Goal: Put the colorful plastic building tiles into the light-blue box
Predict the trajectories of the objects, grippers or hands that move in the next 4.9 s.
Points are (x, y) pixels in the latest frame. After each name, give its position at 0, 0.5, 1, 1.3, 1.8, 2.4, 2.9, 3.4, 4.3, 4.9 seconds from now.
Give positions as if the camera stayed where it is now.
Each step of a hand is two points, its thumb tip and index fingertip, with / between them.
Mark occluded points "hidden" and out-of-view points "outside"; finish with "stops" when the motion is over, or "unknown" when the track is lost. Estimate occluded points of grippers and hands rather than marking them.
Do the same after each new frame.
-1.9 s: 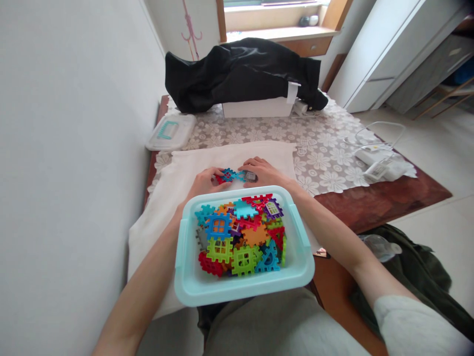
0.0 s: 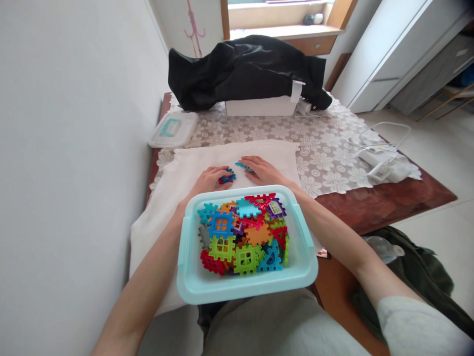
red and blue building tiles: (227, 177) (225, 177) (225, 174) (207, 164) (240, 256) stops
gray and light-blue building tiles: (247, 168) (251, 168) (254, 168) (255, 167) (256, 162) (276, 216) stops
left hand: (231, 184)/(233, 177) (230, 185)/(231, 175) (232, 179)/(224, 171) (196, 160)/(209, 161) (206, 168)/(226, 183) (234, 173)/(231, 175) (238, 190)/(231, 190) (238, 187)/(239, 174) (239, 188)/(238, 177) (238, 183)/(238, 181)
right hand: (248, 173)/(237, 164) (247, 173)/(243, 166) (249, 171)/(244, 166) (250, 170)/(245, 165) (250, 161)/(251, 156) (261, 159)/(247, 169) (237, 193)/(241, 193) (231, 191)/(235, 195) (236, 190)/(238, 191) (259, 197)/(269, 196)

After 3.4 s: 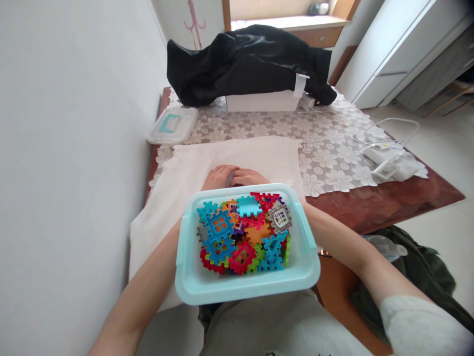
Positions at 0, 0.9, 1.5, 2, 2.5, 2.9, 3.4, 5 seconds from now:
light-blue plastic box: (247, 243) (247, 243) (249, 243) (251, 179) (251, 178) (243, 178) (242, 176) (235, 168)
left hand: (238, 185)/(239, 171) (239, 185)/(238, 174) (238, 180)/(238, 179) (200, 152)/(224, 160) (191, 156)/(212, 150) (182, 151)/(205, 150) (178, 156)/(199, 152) (198, 169)/(191, 148)
right hand: (231, 188)/(235, 193) (236, 188)/(238, 189) (260, 195)/(269, 194) (277, 143)/(279, 153) (304, 128)/(287, 151) (309, 134)/(291, 157) (298, 131)/(286, 156) (270, 155)/(267, 135)

